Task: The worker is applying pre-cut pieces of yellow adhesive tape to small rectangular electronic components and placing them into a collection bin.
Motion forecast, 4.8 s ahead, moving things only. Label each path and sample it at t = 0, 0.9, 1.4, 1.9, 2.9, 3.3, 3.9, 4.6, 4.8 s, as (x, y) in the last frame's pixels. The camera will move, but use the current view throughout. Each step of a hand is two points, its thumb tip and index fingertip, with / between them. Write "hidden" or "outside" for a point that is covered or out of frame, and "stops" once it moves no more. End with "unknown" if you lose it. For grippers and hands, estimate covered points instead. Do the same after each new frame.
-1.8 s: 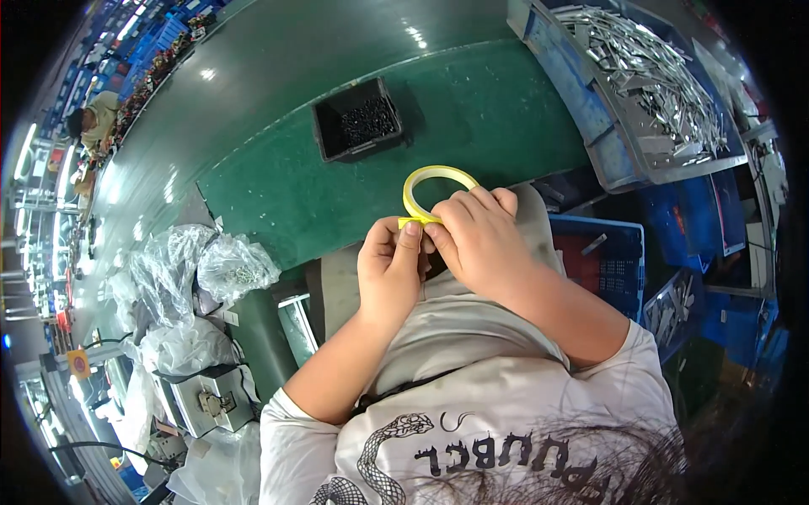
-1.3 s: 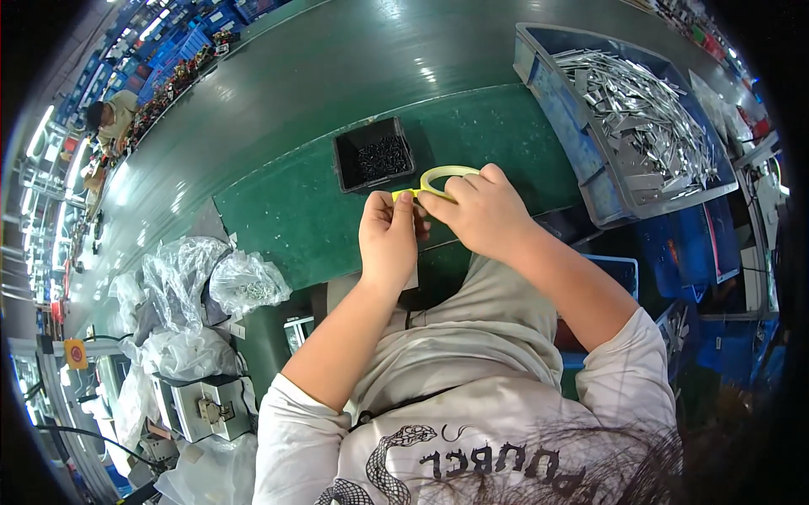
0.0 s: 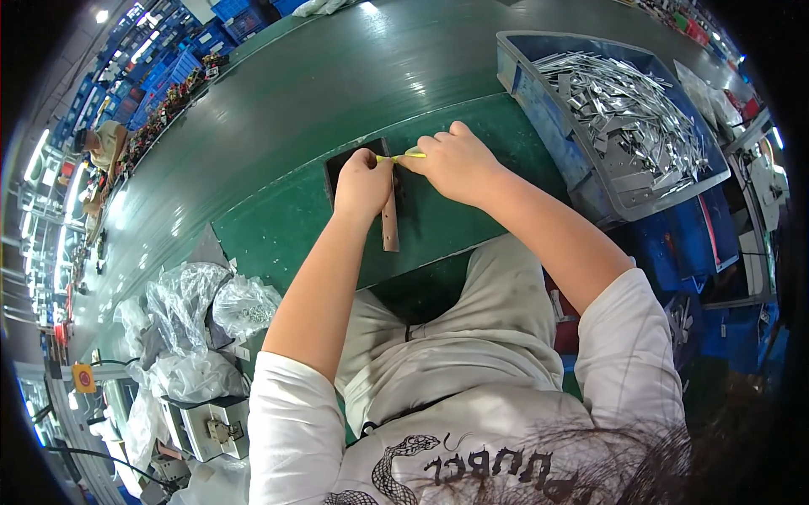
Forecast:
yellow tape roll: (427, 155) (464, 157) (461, 159) (461, 159) (461, 159) (461, 159) (461, 159) (463, 166) (474, 175)
flat silver metal strip: (388, 210) (364, 242) (368, 309) (454, 327) hidden hidden hidden hidden hidden
flat silver metal strip: hidden hidden hidden hidden hidden hidden (420, 311) (374, 297) (373, 299)
left hand: (387, 159)/(382, 165) (349, 190)/(361, 193) (378, 305)/(382, 302) (459, 314)/(465, 296) (364, 303)/(354, 299) (393, 311)/(384, 305) (377, 294)/(426, 292) (386, 285)/(392, 302) (391, 290)/(394, 310)
right hand: (426, 161)/(403, 160) (463, 193)/(465, 173) (432, 282)/(431, 264) (449, 360)/(442, 348) (590, 123)/(600, 121) (595, 112)/(599, 118) (465, 320)/(450, 309) (458, 189)/(467, 178) (463, 194)/(470, 191)

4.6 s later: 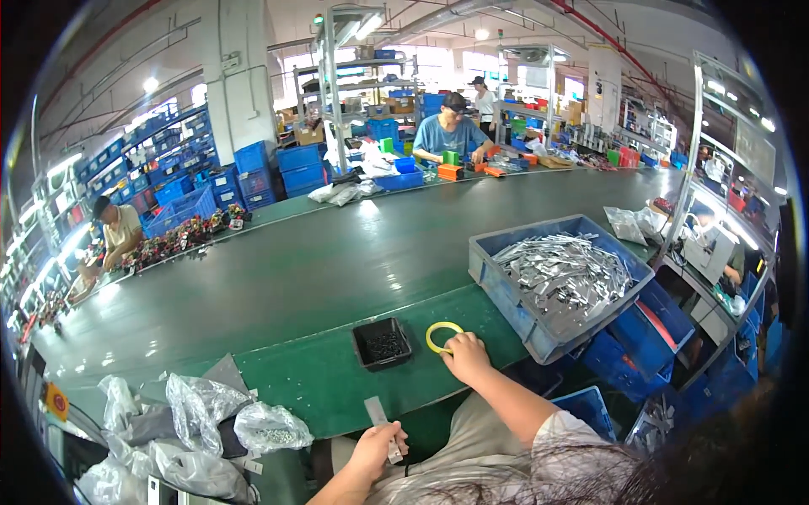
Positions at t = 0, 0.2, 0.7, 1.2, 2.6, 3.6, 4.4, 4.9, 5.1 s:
yellow tape roll: (445, 337) (454, 343) (432, 403) (416, 425) (411, 421) (403, 419) stops
flat silver metal strip: (383, 429) (383, 431) (380, 430) (386, 440) (390, 439) (412, 445) (414, 447) (414, 457) (414, 457)
left hand: (393, 420)/(398, 434) (398, 424)/(400, 439) (410, 433)/(401, 446) (416, 446)/(411, 444) (424, 451)/(427, 442) (420, 449)/(415, 434) (420, 450)/(418, 432) (423, 457)/(415, 444) (424, 457)/(415, 445)
right hand: (442, 354)/(448, 346) (446, 357)/(451, 354) (446, 425)/(446, 415) (434, 448)/(432, 438) (429, 449)/(412, 439) (429, 436)/(408, 428) (428, 441)/(410, 427) (426, 446)/(406, 430) (428, 443)/(404, 430)

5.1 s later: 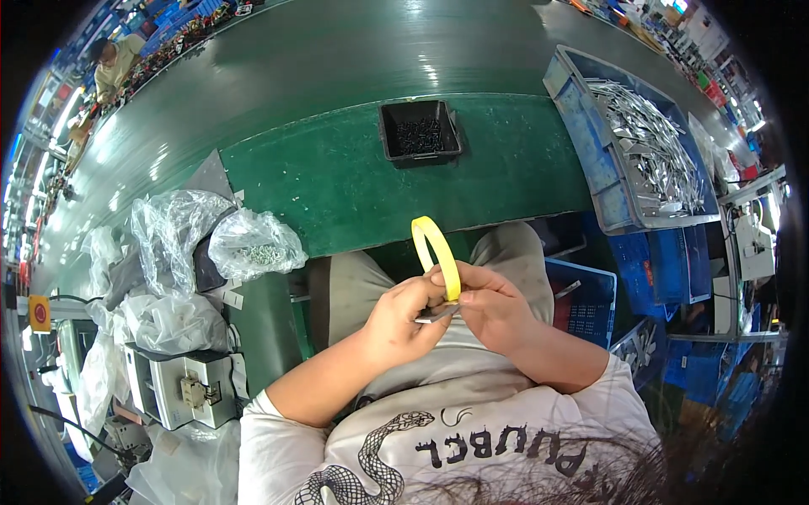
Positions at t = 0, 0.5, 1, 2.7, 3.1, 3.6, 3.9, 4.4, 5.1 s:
yellow tape roll: (436, 259) (432, 259) (431, 260) (475, 256) (465, 258) (469, 251) (476, 255) (474, 285) (483, 275)
flat silver metal strip: (436, 313) (437, 309) (436, 308) (437, 296) (457, 301) (464, 269) (448, 264) (456, 269) (416, 262)
left hand: (448, 313)/(442, 298) (450, 305)/(442, 294) (451, 309)/(444, 294) (430, 286)/(440, 266) (435, 295)/(439, 273) (443, 281)/(435, 269) (446, 289)/(436, 280) (447, 298)/(439, 290) (414, 260)/(429, 257)
right hand: (462, 300)/(434, 274) (458, 299)/(429, 274) (463, 297)/(429, 272) (468, 302)/(469, 290) (478, 304)/(467, 290) (468, 287)/(470, 280) (467, 278)/(462, 260) (462, 292)/(457, 284) (477, 279)/(477, 273)

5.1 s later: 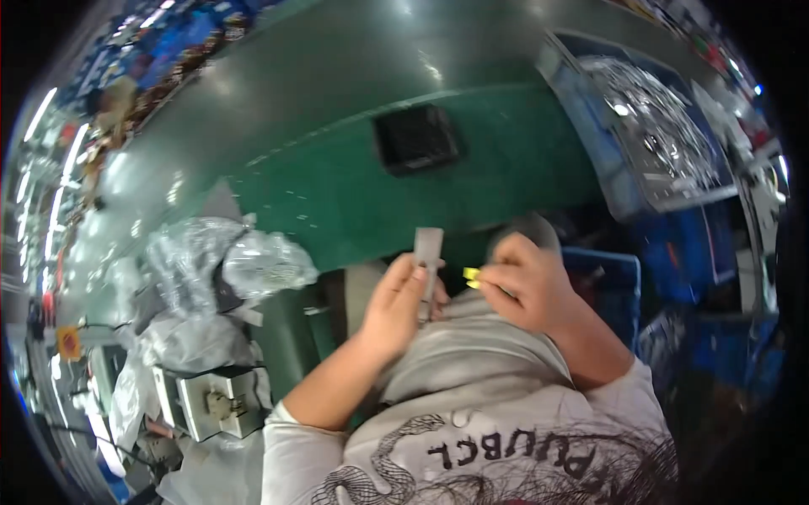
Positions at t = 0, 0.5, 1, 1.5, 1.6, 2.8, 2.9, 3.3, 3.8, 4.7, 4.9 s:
flat silver metal strip: (426, 271) (455, 296) (454, 296) (450, 296) (451, 295) (438, 284) (441, 284) (443, 287) (443, 293) stops
left hand: (423, 270)/(439, 265) (459, 308)/(458, 308) (456, 310)/(454, 308) (455, 308)/(454, 305) (457, 308)/(453, 305) (447, 284)/(451, 304) (451, 288)/(452, 308) (449, 288)/(448, 301) (443, 285)/(450, 292) stops
right hand: (487, 284)/(487, 279) (488, 293)/(490, 286) (488, 291)/(489, 284) (485, 290)/(487, 283) (485, 289)/(487, 282) (486, 294)/(474, 274) (488, 298)/(472, 283) (488, 305)/(466, 289) (489, 297)/(464, 277) stops

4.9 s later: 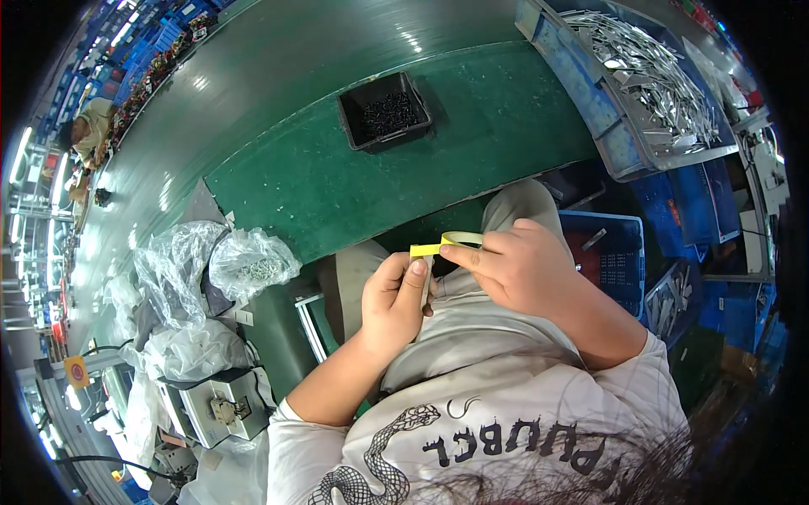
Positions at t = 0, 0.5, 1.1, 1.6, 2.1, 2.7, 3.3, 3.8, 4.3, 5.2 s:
yellow tape roll: (473, 242) (478, 243) (466, 249) (468, 238) (476, 238) (474, 231) (458, 97) (457, 83) (487, 89) (487, 89)
flat silver metal strip: (423, 278) (424, 281) (427, 267) (426, 270) (421, 274) (424, 271) (411, 159) (409, 135) (396, 166) (602, 257)
left hand: (419, 262)/(431, 268) (422, 255)/(436, 256) (435, 277)/(428, 250) (428, 274)/(425, 262) (420, 276)/(417, 264) (418, 264)/(420, 255) (412, 101)/(400, 119) (398, 86)/(391, 99) (377, 104)/(385, 115) (385, 249)/(378, 240)
right hand: (472, 269)/(446, 250) (473, 268)/(447, 250) (473, 278)/(441, 261) (479, 272)/(446, 257) (487, 268)/(453, 256) (480, 261)/(445, 248) (461, 109)/(424, 104) (455, 94)/(432, 93) (479, 177)/(468, 142) (598, 275)/(605, 265)

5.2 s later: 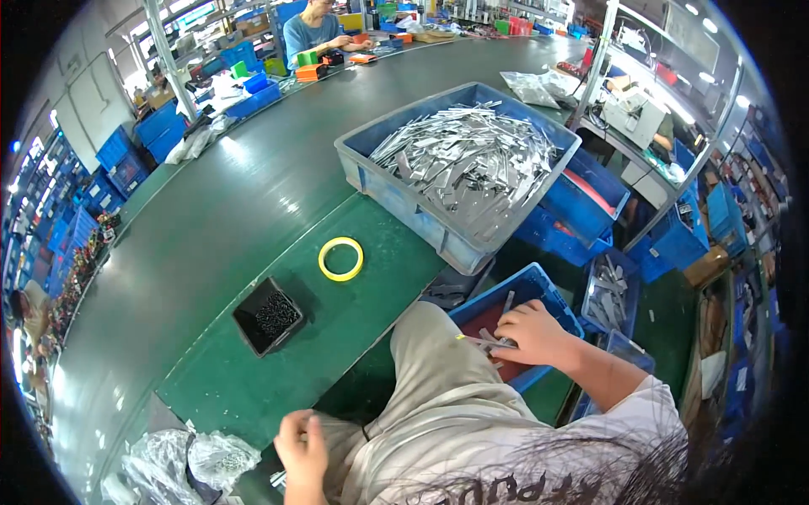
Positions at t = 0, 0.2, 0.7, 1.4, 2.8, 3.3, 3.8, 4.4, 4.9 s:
yellow tape roll: (340, 259) (340, 259) (340, 259) (340, 259) (340, 259) (340, 259) (358, 285) (357, 404) (368, 379)
flat silver metal strip: hidden hidden hidden hidden (407, 301) (351, 411) (328, 428) (319, 428) (330, 399)
left hand: (317, 420)/(310, 415) (307, 416)/(308, 420) (319, 409)/(309, 405) (339, 408)/(325, 396) (364, 422)/(342, 397) (357, 408)/(374, 414) (326, 403)/(333, 413) (287, 413)/(308, 411) (286, 425)/(260, 405)
right hand: (497, 353)/(500, 341) (508, 253)/(514, 245) (505, 208)/(513, 192) (505, 218)/(515, 197) (441, 279)/(443, 259) (326, 313)/(325, 298) (368, 300)/(374, 296) (361, 408)/(366, 402) (372, 392)/(377, 380)

